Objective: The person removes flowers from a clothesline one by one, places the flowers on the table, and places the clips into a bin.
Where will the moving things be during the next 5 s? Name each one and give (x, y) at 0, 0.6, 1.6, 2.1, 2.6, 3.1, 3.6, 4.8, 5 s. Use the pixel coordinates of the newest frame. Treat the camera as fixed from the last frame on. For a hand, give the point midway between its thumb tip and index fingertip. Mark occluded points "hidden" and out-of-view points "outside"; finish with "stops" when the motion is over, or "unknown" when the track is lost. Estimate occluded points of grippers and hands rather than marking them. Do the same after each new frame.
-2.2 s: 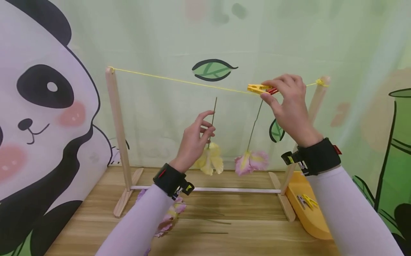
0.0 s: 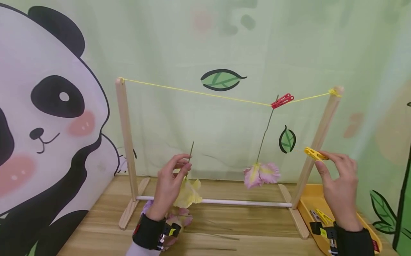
yellow artificial flower: (187, 191) (164, 182) (170, 205) stops
yellow clothespin: (315, 154) (340, 161) (330, 196) (324, 215) stops
left hand: (191, 159) (205, 179) (201, 211) (202, 212) (207, 209) (215, 197) (220, 190) (238, 152) (242, 149)
right hand: (307, 155) (329, 161) unknown

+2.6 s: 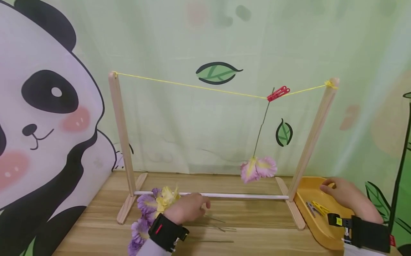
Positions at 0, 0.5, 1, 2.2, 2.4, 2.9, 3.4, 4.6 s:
left hand: (204, 203) (212, 191) (217, 184) (235, 147) (239, 144) (247, 135) (253, 130) unknown
right hand: (308, 182) (293, 176) (285, 171) (279, 133) (278, 125) (279, 102) (273, 93) unknown

